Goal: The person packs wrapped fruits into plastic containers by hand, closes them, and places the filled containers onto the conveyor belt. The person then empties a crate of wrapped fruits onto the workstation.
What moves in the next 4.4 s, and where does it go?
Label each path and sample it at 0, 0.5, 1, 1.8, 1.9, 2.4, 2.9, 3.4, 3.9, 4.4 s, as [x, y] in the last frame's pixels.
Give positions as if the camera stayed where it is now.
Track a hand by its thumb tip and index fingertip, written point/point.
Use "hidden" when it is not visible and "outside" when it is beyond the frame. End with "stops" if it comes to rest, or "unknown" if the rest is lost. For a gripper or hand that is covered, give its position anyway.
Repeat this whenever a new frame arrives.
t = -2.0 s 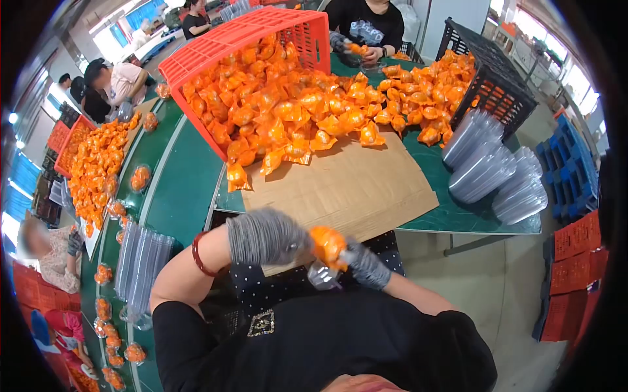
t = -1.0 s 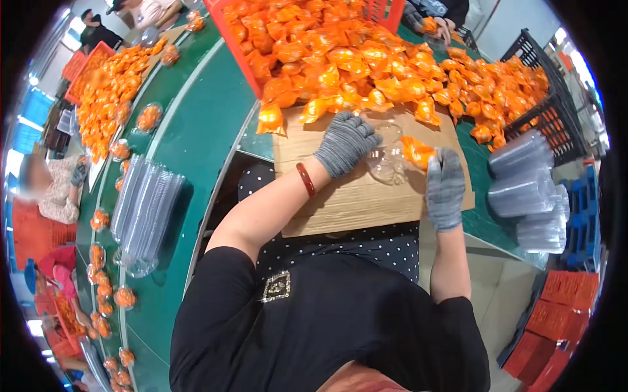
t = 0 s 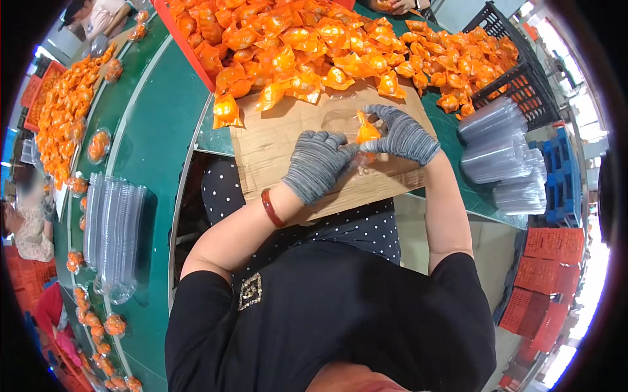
clear plastic clamshell container: [351, 142] [352, 124] [339, 127] [338, 129] [340, 131] [348, 134] [343, 126] [344, 123] [348, 123] [350, 121]
orange wrapped fruit: [367, 133] [365, 118] [361, 126] [359, 127] stops
orange wrapped fruit: [227, 111] [227, 111] [226, 105] [298, 131] [314, 126] [341, 139] [347, 143] [322, 122] [343, 132] [343, 131]
left hand: [349, 166]/[351, 150] [351, 147]/[346, 136] [241, 113]/[215, 102] [297, 144]/[289, 117] [301, 132]/[299, 113] [337, 151]/[348, 122] [345, 163]/[349, 128] [334, 125]/[318, 115] [337, 148]/[339, 120] [339, 148]/[333, 127]
right hand: [360, 142]/[366, 113] [359, 128]/[367, 108] [357, 137]/[364, 114] [358, 138]/[366, 115] [358, 138]/[366, 115] [358, 139]/[366, 115] [358, 140]/[368, 118] [356, 139]/[366, 117] [360, 141]/[368, 122] [344, 146]/[366, 122]

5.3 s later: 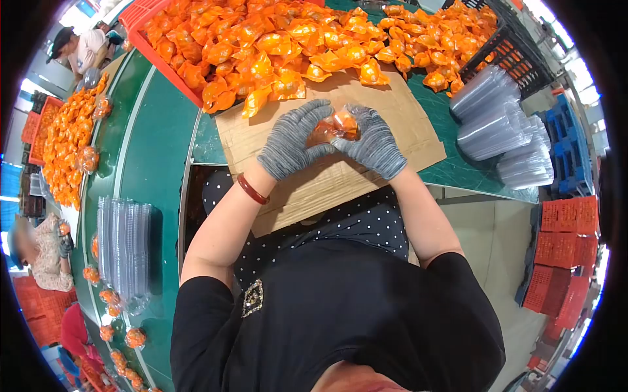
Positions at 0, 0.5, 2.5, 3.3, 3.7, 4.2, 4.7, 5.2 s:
clear plastic clamshell container: [333, 127] [343, 123] [119, 142] [98, 127] stops
orange wrapped fruit: [344, 123] [347, 118] [120, 138] [103, 122] stops
orange wrapped fruit: [325, 130] [337, 128] [116, 145] [96, 135] stops
clear plastic clamshell container: hidden hidden hidden [522, 111] [352, 122] [339, 115] [346, 132] [346, 132]
orange wrapped fruit: [372, 73] [372, 73] [372, 73] [372, 73] [372, 73] [366, 69] [389, 93] [369, 105]
left hand: [329, 142]/[329, 110] [338, 136]/[334, 109] [125, 139]/[128, 134] [282, 115]/[284, 107] [355, 162]/[366, 128] [351, 156]/[368, 141] [335, 78]/[332, 55] [331, 81]/[339, 56]
right hand: [334, 140]/[345, 110] [346, 138]/[361, 129] [378, 146]/[377, 130] [527, 109]/[535, 112] [365, 149]/[366, 145] [363, 74]/[377, 62] [382, 101]/[391, 79] [365, 84]/[359, 67]

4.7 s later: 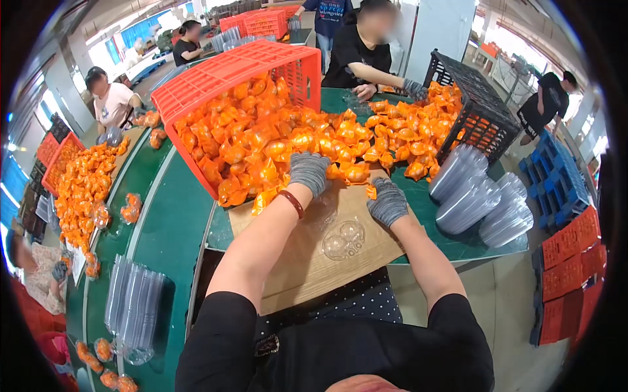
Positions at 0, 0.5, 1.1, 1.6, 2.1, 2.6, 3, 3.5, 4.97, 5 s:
clear plastic clamshell container: [336, 227] [336, 227] [336, 227] [336, 227] [336, 227] [336, 227] [336, 227] [301, 221] [313, 217] [312, 216]
orange wrapped fruit: [332, 171] [334, 174] [335, 172] [304, 212] [334, 224] [352, 215] [298, 195] [311, 237] [303, 230] [302, 229]
orange wrapped fruit: hidden hidden [349, 160] [365, 185] [367, 174] [396, 151] [353, 182] [322, 227] stops
orange wrapped fruit: [372, 191] [353, 203] stops
left hand: [328, 182]/[325, 161] [325, 186]/[331, 162] [339, 185]/[334, 159] [316, 226]/[302, 199] [337, 236]/[335, 216] [347, 224]/[359, 202] [314, 205]/[300, 186] [307, 227]/[306, 218] [305, 239]/[298, 223] [304, 239]/[297, 223]
right hand: [368, 198]/[374, 178] [354, 184]/[348, 169] [347, 171]/[343, 161] [359, 190]/[364, 173] [365, 176]/[375, 170] [395, 151]/[402, 146] [348, 194]/[358, 175] [322, 239]/[326, 221] stops

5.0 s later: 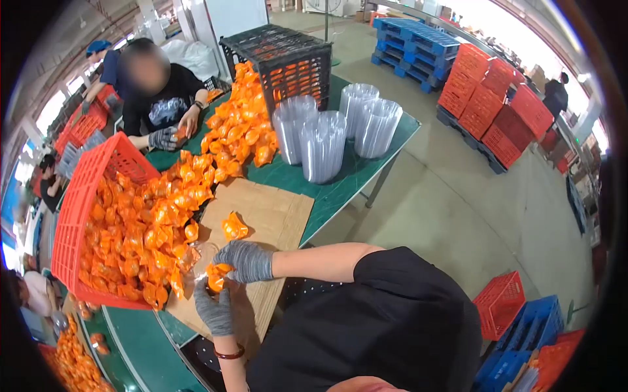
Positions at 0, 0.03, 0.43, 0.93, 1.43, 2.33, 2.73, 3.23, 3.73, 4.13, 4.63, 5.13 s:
clear plastic clamshell container: [209, 269] [208, 269] [203, 272] [196, 277] [192, 278] [200, 285] [190, 281] [165, 312] [116, 370] [108, 349] stops
orange wrapped fruit: [215, 281] [214, 281] [212, 284] [197, 280] [182, 294] [190, 294] [179, 286] [156, 318] [111, 371] [105, 350] stops
orange wrapped fruit: [222, 269] [221, 270] [215, 273] [201, 274] [190, 288] [190, 281] [187, 280] [163, 312] [121, 368] [111, 349] stops
clear plastic clamshell container: hidden hidden hidden hidden hidden hidden hidden hidden hidden [315, 127] [284, 94] [209, 276]
left hand: [222, 286]/[207, 280] [222, 287]/[207, 280] [222, 288]/[207, 281] [222, 288]/[203, 283] [194, 279]/[187, 279] [228, 290]/[210, 276] [217, 285]/[207, 280] [190, 307]/[184, 304] [125, 364]/[125, 363] [143, 302]/[137, 298] [224, 256]/[211, 248] [236, 287]/[227, 272]
right hand: [227, 277]/[221, 265] [226, 277]/[220, 265] [230, 278]/[213, 266] [221, 288]/[214, 269] [222, 285]/[210, 267] [228, 276]/[216, 253] [224, 275]/[211, 260] [214, 282]/[201, 275] [267, 183]/[265, 168] [300, 141]/[316, 135] [287, 118]/[295, 111] [233, 264]/[228, 258]

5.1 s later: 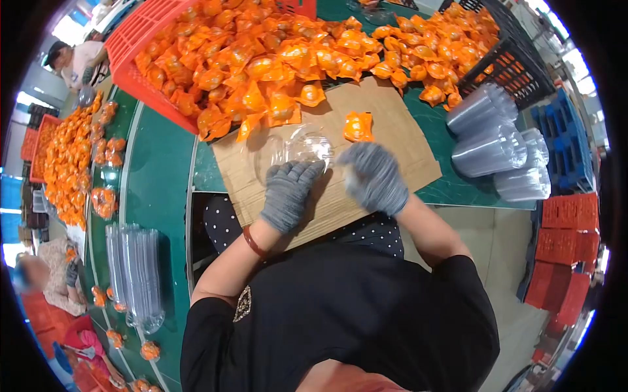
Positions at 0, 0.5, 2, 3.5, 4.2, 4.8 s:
orange wrapped fruit: [358, 126] [378, 119] [338, 117] [352, 134] [351, 128] [356, 133]
clear plastic clamshell container: [294, 152] [338, 135] [338, 135] [340, 115] [337, 127] [351, 133]
orange wrapped fruit: [311, 95] [310, 89] [305, 157] [338, 131] [332, 127] [341, 135]
left hand: [317, 189]/[325, 168] [322, 97]/[311, 86] [314, 173]/[298, 146] [341, 147]/[330, 117] [331, 144]/[318, 119] [337, 144]/[346, 120]
right hand: [344, 170]/[342, 159] [384, 127]/[381, 108] [337, 133]/[341, 104] [354, 147]/[361, 121] [356, 129]/[350, 107] [363, 129]/[354, 110]

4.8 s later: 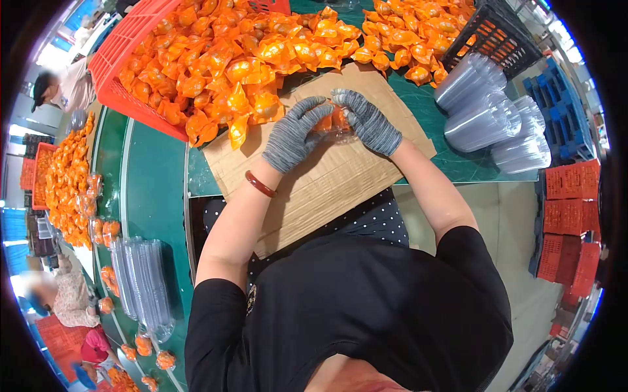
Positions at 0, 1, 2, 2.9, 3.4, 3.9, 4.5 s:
orange wrapped fruit: [339, 119] [322, 108] [99, 190] [86, 227] stops
clear plastic clamshell container: [334, 120] [320, 113] [97, 194] [85, 230] stops
orange wrapped fruit: [325, 122] [310, 113] [94, 198] [84, 234] stops
clear plastic clamshell container: hidden hidden hidden [495, 100] [418, 63] [256, 140] [255, 119]
orange wrapped fruit: hidden hidden hidden [276, 116] [283, 123] [283, 123] [297, 106]
orange wrapped fruit: hidden hidden hidden [254, 100] [251, 120] stops
orange wrapped fruit: hidden hidden hidden hidden hidden [201, 149] [266, 165]
left hand: [323, 133]/[329, 108] [327, 132]/[321, 118] [122, 170]/[118, 169] [269, 127]/[260, 107] [251, 141]/[236, 125] [197, 149]/[195, 142] [262, 173]/[260, 157]
right hand: [348, 115]/[336, 97] [336, 130]/[336, 115] [448, 120]/[461, 102] [497, 100]/[501, 96] [422, 118]/[425, 115] [271, 185]/[272, 168] [304, 120]/[302, 89]

